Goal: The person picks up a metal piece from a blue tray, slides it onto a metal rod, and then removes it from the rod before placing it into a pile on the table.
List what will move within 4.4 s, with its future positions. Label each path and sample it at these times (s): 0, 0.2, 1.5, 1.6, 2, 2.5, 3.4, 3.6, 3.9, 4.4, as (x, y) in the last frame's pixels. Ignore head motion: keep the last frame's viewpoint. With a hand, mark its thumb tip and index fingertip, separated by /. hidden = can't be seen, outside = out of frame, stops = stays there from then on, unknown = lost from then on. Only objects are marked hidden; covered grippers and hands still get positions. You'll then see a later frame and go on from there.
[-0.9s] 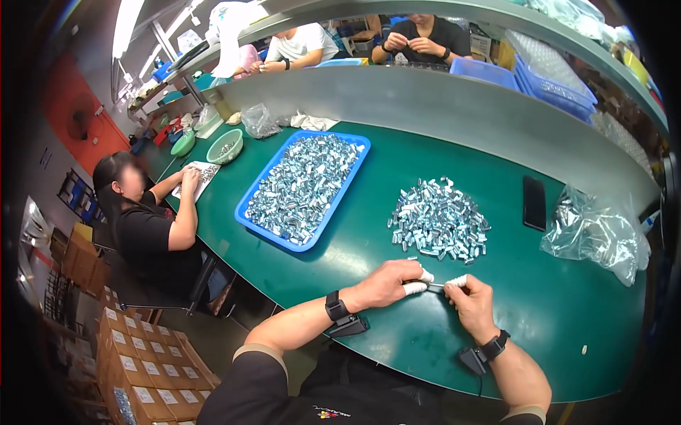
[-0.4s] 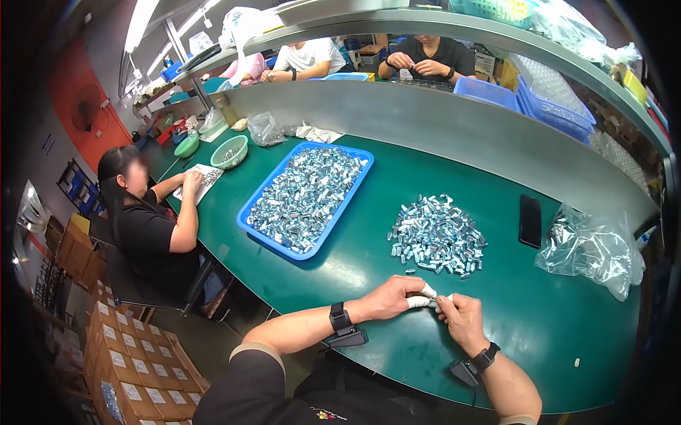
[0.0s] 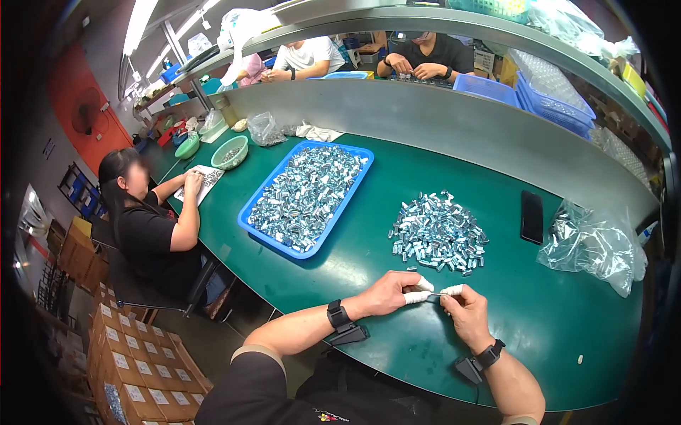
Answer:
small silver metal piece: hidden hidden (392, 252) (408, 275) (416, 295) (422, 300) hidden hidden hidden hidden
small silver metal piece: hidden hidden hidden hidden hidden hidden hidden (399, 215) (397, 241) (410, 291)
left hand: (426, 297)/(430, 290) (426, 301)/(429, 293) (388, 257)/(393, 245) (398, 280)/(408, 268) (411, 300)/(424, 291) (416, 299)/(427, 292) (392, 215)/(398, 205) (394, 219)/(395, 209) (395, 246)/(398, 234) (403, 294)/(416, 286)
right hand: (444, 296)/(443, 300) (442, 301)/(442, 304) (445, 292)/(442, 299) (447, 291)/(443, 298) (442, 295)/(440, 301) (433, 301)/(438, 313) (440, 294)/(440, 306) (438, 295)/(438, 307) (439, 296)/(438, 304) (440, 296)/(439, 300)

